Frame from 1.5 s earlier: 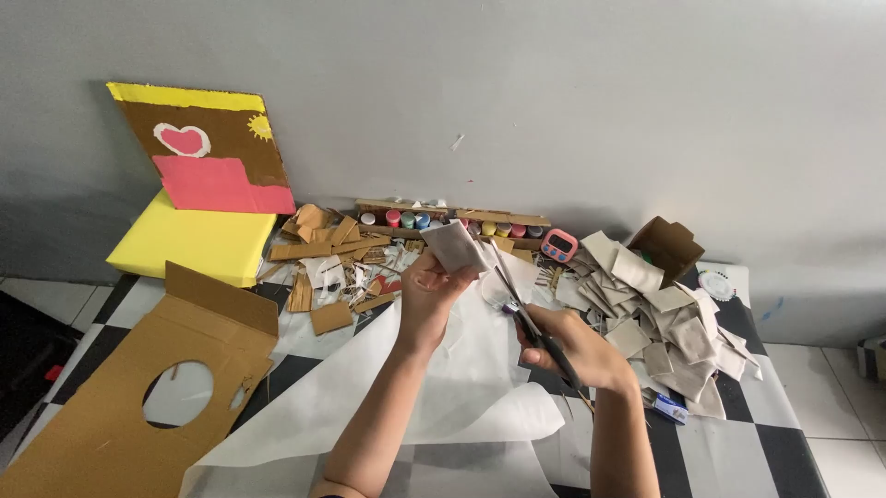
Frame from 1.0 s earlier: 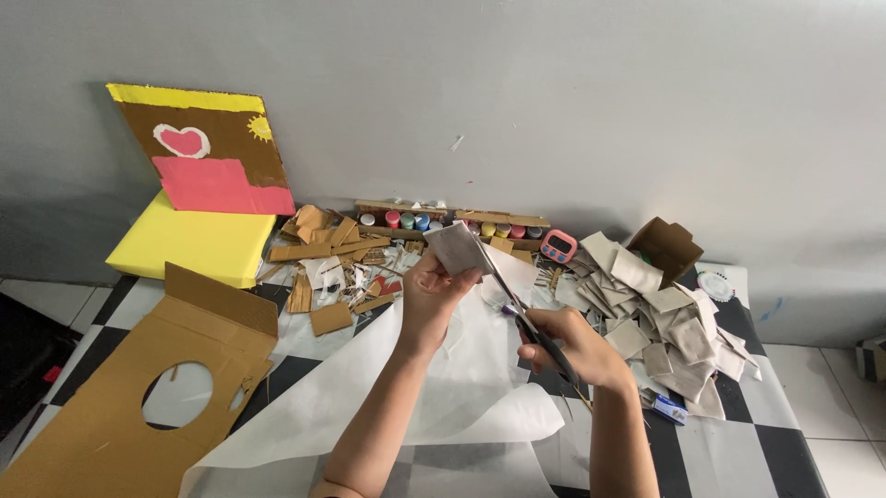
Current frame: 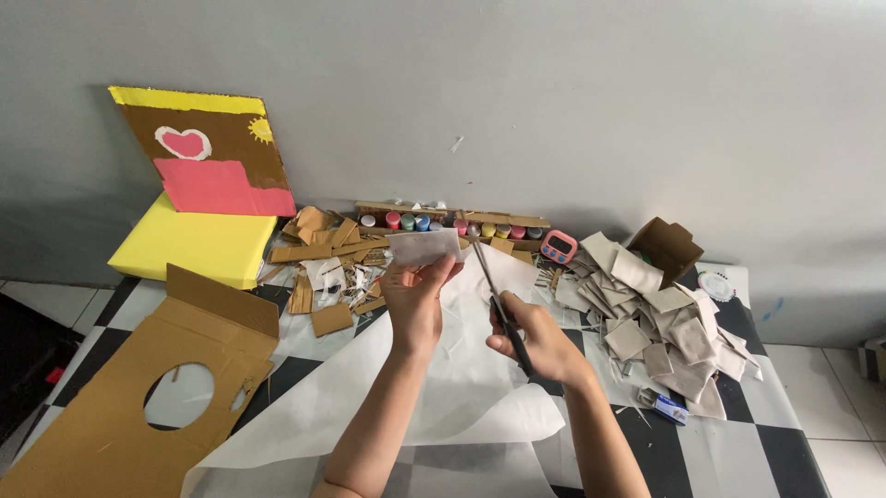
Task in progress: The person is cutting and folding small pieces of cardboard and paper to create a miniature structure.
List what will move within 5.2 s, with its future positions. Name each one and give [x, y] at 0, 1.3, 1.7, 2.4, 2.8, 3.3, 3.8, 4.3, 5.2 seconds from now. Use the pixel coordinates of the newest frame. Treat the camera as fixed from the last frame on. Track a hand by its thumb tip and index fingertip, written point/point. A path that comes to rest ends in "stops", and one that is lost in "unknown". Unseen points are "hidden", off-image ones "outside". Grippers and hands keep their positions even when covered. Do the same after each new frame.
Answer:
black-handled scissors: [501, 310] [485, 306] [483, 318] [494, 341] [494, 341] [494, 341] [490, 373] [487, 403] [478, 449]
small paper-wrapped cardboard piece: [425, 248] [422, 252] [420, 239] [508, 293] [657, 274] hidden hidden hidden hidden
large translucent white paper sheet: [418, 394] [418, 394] [418, 394] [418, 394] [418, 394] [422, 390] [418, 403] [417, 421] [415, 442]
purple stapler: [517, 310] [517, 310] [517, 310] [517, 310] [517, 310] [517, 310] [512, 309] [545, 298] [567, 333]
left hand: [452, 260]/[440, 246] [452, 258]/[434, 244] [435, 248]/[429, 240] [499, 288]/[492, 316] [498, 312]/[496, 309] [460, 356]/[466, 324] [456, 369]/[456, 356] [456, 393]/[454, 378] [453, 413]/[449, 400]
right hand: [483, 340]/[496, 328] [466, 332]/[488, 342] [502, 339]/[512, 335] [532, 303]/[520, 266] [661, 289]/[673, 269] [573, 304]/[577, 276] [495, 313]/[503, 301] [521, 303]/[531, 300] [463, 346]/[464, 309]

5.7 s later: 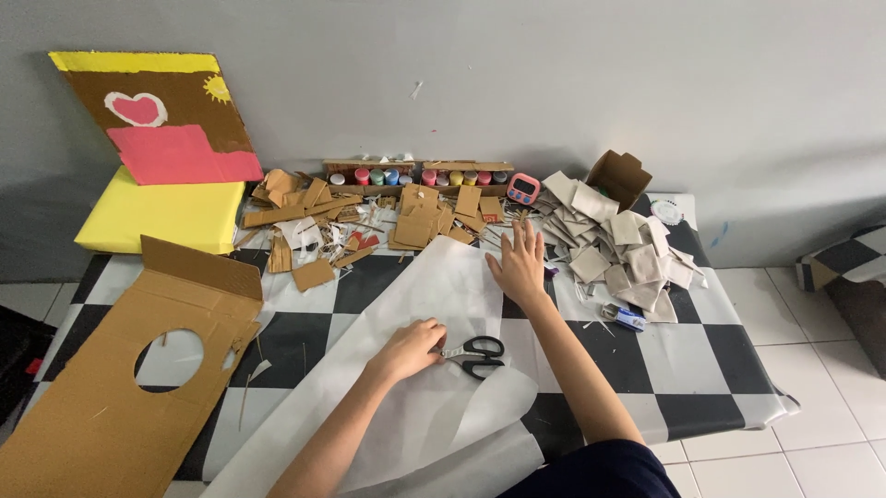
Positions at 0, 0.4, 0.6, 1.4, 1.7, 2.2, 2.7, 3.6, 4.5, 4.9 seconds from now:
large translucent white paper sheet: [410, 387] [410, 387] [410, 387] [421, 356] [411, 325] [412, 328] [409, 334] [369, 321] [390, 320] [396, 317]
small brown cardboard rectangle: hidden [470, 216] [469, 207] [510, 190] [499, 226] [493, 227] [530, 239] [517, 303] [542, 279] [552, 242]
left hand: [441, 360]/[436, 350] [445, 354]/[438, 343] [450, 344]/[439, 335] [452, 226]/[448, 215] [448, 198]/[442, 191] [453, 209]/[429, 205] [453, 227]/[437, 220] [312, 207]/[303, 191] [479, 274]/[485, 256] [486, 248]/[478, 245]
right hand: [486, 255]/[505, 235] [465, 221]/[465, 210] [454, 211]/[458, 209] [519, 187]/[523, 180] [508, 219]/[513, 218] [499, 219]/[503, 218] [540, 229]/[546, 227] [471, 277]/[496, 270] [507, 256]/[505, 244] [544, 193]/[556, 211]

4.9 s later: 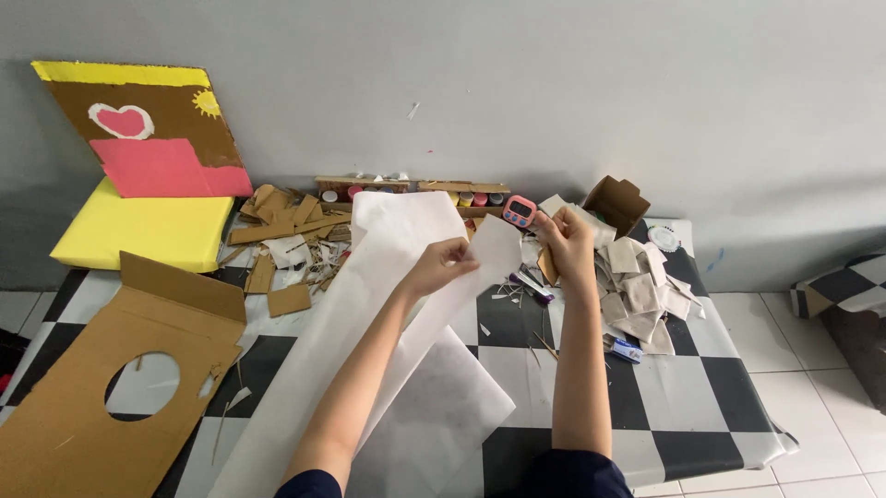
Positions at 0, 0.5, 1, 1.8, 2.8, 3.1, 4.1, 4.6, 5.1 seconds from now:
black-handled scissors: [442, 299] [442, 299] [442, 299] [442, 299] [442, 299] [359, 370] [342, 308] [493, 266] [546, 234]
large translucent white paper sheet: [383, 339] [400, 337] [425, 349] [434, 353] [447, 370] [418, 369] [404, 382] [404, 382] [379, 387]
small brown cardboard rectangle: [547, 266] [520, 315] [587, 305] [549, 262] [526, 278] [521, 283] [515, 294] [510, 298] [552, 282]
left hand: [479, 268]/[471, 265] [482, 250]/[472, 257] [406, 282]/[398, 269] [377, 395]/[392, 373] [499, 413]/[497, 354] [400, 396]/[411, 355] [345, 312]/[346, 309] [484, 263]/[481, 249] [441, 402]/[440, 352]
right hand: [540, 215]/[552, 234] [497, 263]/[518, 292] [567, 250]/[571, 278] [556, 222]/[558, 226] [523, 259]/[524, 255] [505, 260]/[507, 266] [496, 271]/[501, 261] [495, 243]/[477, 243] [566, 220]/[541, 229]

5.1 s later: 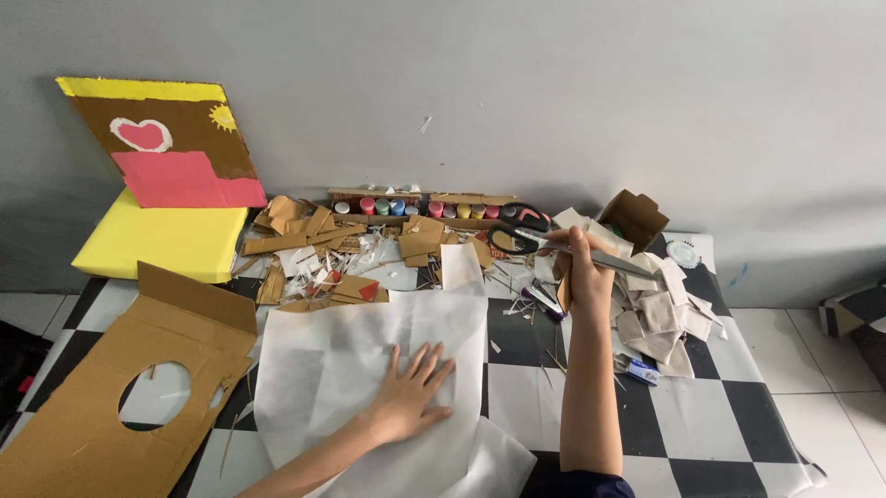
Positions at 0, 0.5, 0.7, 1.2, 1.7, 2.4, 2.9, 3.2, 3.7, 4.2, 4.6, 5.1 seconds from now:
black-handled scissors: [556, 243] [567, 222] [567, 220] [563, 211] [559, 208] [520, 255] [515, 256] [528, 267] [554, 239] [546, 238] [559, 259] [548, 261]
large translucent white paper sheet: [388, 394] [399, 387] [398, 386] [415, 367] [418, 362] [414, 362] [413, 364] stops
small brown cardboard rectangle: [563, 292] [562, 283] [558, 277] [521, 256] [507, 248] [485, 246] [478, 240] [476, 234] [470, 226] [470, 222] [483, 231] [489, 239]
left hand: [450, 411]/[450, 360] [459, 267]/[460, 253] [460, 278]/[459, 268] [489, 250]/[500, 232] [503, 255]/[505, 234] [481, 249]/[486, 219] [471, 244]/[474, 240] [469, 240]/[473, 232] [459, 239]/[465, 223] [462, 256]/[463, 217] [468, 284]/[475, 224] [469, 295]/[481, 231]
right hand: [577, 229]/[552, 237] [582, 224]/[576, 219] [580, 219]/[575, 216] [559, 213]/[566, 216] [561, 215]/[566, 196] [522, 282]/[524, 282] [511, 294]/[509, 283] [533, 298]/[507, 282] [550, 272]/[546, 232] [577, 277]/[561, 250] [601, 305]/[580, 259] [591, 299]/[561, 263]

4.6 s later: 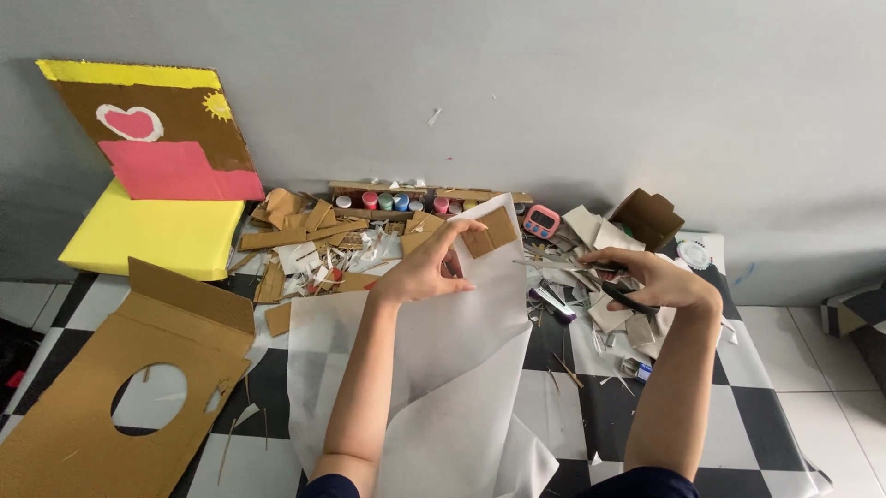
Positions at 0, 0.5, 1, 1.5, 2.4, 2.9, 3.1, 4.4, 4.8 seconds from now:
black-handled scissors: [588, 275] [580, 278] [573, 279] [565, 279] [556, 278] [585, 274] [579, 260] [618, 218] [577, 220]
small brown cardboard rectangle: [489, 232] [494, 241] [495, 242] [494, 243] [489, 237] [464, 205] [477, 207] [452, 327] [452, 327]
small white paper piece: hidden hidden hidden hidden hidden [468, 211] [476, 212] [535, 223] [500, 241]
left hand: [471, 287]/[479, 225] [473, 299]/[486, 233] [472, 299]/[486, 235] [472, 300]/[485, 234] [471, 302]/[481, 228] [461, 234]/[458, 199] [472, 241]/[465, 203] [491, 286]/[488, 249] [487, 247]/[466, 209]
right hand: [608, 310]/[587, 262] [598, 304]/[567, 266] [597, 298]/[567, 271] [591, 299]/[565, 272] [583, 296]/[556, 272] [594, 305]/[582, 270] [566, 292]/[568, 249] [561, 235]/[599, 217] [524, 246]/[559, 222]

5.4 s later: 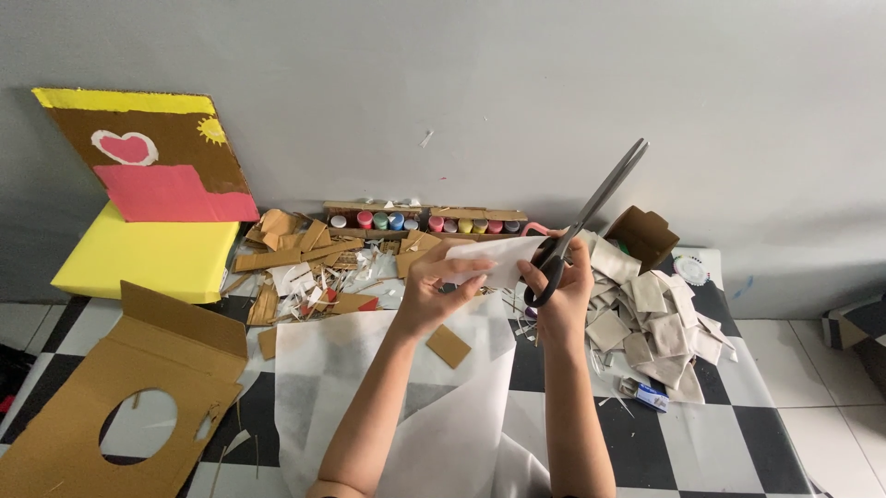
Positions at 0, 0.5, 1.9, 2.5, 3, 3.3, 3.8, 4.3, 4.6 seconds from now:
black-handled scissors: [572, 232] [570, 235] [469, 281] [467, 283] [467, 283] [466, 280] [466, 276] [475, 279] [478, 277]
small white paper piece: [494, 260] [489, 257] [429, 224] [427, 223] [426, 222] [423, 221] [420, 218] [433, 225] [438, 225]
left hand: [484, 281]/[490, 268] [492, 281]/[491, 256] [449, 257]/[421, 222] [449, 256]/[421, 220] [447, 256]/[417, 217] [446, 254]/[416, 215] [446, 254]/[412, 213] [455, 262]/[425, 219] [460, 265]/[430, 221]
right hand: [517, 262]/[553, 235] [513, 259]/[550, 231] [445, 329]/[452, 279] [444, 323]/[451, 281] [445, 323]/[450, 284] [445, 317]/[449, 284] [446, 311]/[453, 287] [458, 313]/[458, 284] [461, 312]/[460, 284]

